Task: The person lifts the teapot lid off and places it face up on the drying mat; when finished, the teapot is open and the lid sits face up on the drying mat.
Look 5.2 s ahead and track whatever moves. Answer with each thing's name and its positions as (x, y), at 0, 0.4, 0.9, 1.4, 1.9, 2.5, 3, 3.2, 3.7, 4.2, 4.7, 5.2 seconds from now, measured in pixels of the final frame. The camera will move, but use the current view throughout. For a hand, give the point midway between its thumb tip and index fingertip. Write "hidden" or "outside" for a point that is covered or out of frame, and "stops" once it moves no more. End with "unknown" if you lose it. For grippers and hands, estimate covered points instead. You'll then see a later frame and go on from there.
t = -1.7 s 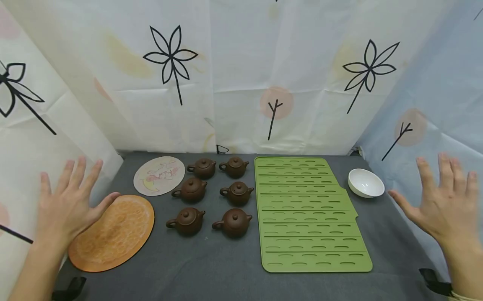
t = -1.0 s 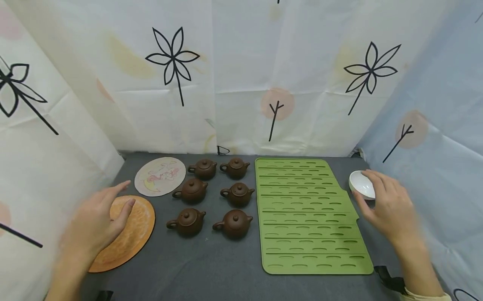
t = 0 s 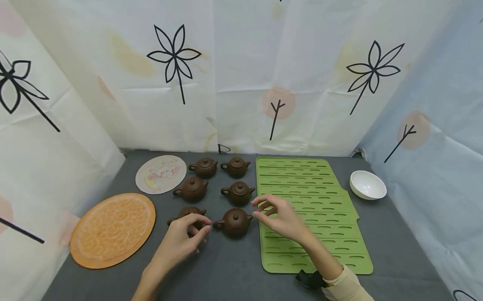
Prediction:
brown clay teapot lid: (237, 217) (237, 217) (235, 218) (239, 216) (261, 204) (299, 199) (325, 200) (335, 200) (339, 204) stops
left hand: (210, 228) (215, 224) (216, 224) (216, 225) (217, 225) (217, 225) (217, 225) (217, 225) (217, 226) (217, 226) (219, 217) (224, 196)
right hand: (251, 211) (233, 217) (233, 218) (240, 214) (263, 201) (299, 197) (325, 199) (335, 199) (340, 204) (342, 202) (321, 195) (278, 189)

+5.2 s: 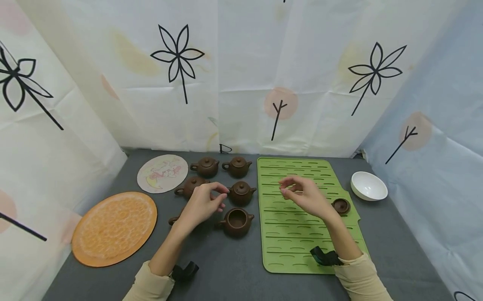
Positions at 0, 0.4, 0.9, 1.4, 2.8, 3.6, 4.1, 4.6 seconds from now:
brown clay teapot lid: (241, 188) (241, 188) (239, 188) (239, 187) (305, 176) (331, 183) (330, 188) (330, 188)
right hand: (280, 189) (252, 185) (239, 186) (240, 186) (305, 172) (331, 182) (329, 186) (328, 187)

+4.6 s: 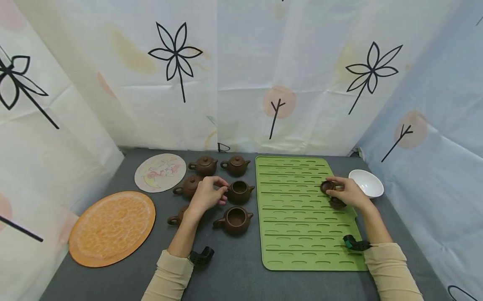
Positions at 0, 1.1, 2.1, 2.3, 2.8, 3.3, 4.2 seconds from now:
brown clay teapot lid: (236, 161) (236, 161) (236, 161) (236, 161) (236, 160) (241, 157) (279, 161)
left hand: (227, 188) (225, 183) (222, 157) (223, 159) (225, 162) stops
right hand: (326, 186) (319, 179) (247, 155) (240, 155) (235, 159) (241, 155) (280, 158)

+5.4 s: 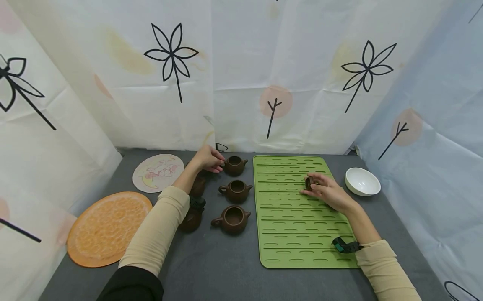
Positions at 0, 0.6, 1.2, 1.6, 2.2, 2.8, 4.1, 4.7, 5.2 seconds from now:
brown clay teapot lid: hidden hidden hidden hidden (203, 161) (203, 161) (201, 161) (203, 156) (219, 148)
left hand: (222, 162) (222, 162) (222, 161) (211, 153) (194, 158) (188, 163) stops
right hand: (310, 180) (309, 184) (308, 184) (306, 177) (274, 162) (224, 150) (200, 159) (201, 154) (218, 147)

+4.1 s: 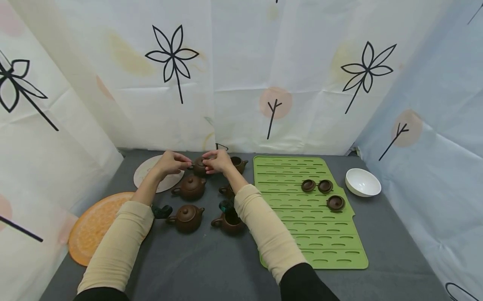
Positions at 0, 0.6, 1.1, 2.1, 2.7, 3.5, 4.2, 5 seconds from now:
brown clay teapot lid: (202, 161) (204, 157) (219, 148) (284, 157) (310, 188) (312, 201) stops
left hand: (189, 163) (190, 163) (189, 163) (189, 164) (189, 164) (189, 164) (184, 166) (177, 183)
right hand: (201, 159) (202, 154) (219, 148) (284, 154) (310, 187) (312, 201) (316, 194) (262, 177)

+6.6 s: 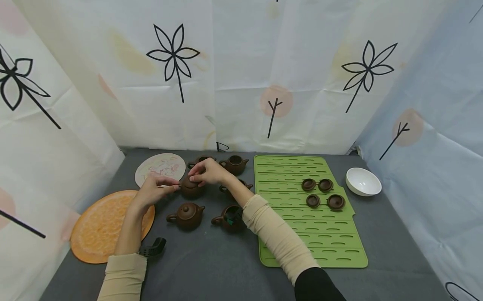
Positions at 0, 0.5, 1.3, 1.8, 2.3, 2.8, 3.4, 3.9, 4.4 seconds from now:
brown clay teapot lid: (191, 180) (196, 174) (250, 165) (275, 172) (289, 173) (290, 181) stops
left hand: (176, 186) (177, 186) (177, 185) (177, 185) (177, 185) (178, 185) (177, 185) (171, 187) (171, 199)
right hand: (188, 178) (196, 172) (253, 162) (276, 167) (288, 171) (290, 180) (290, 182) (292, 178) (276, 176)

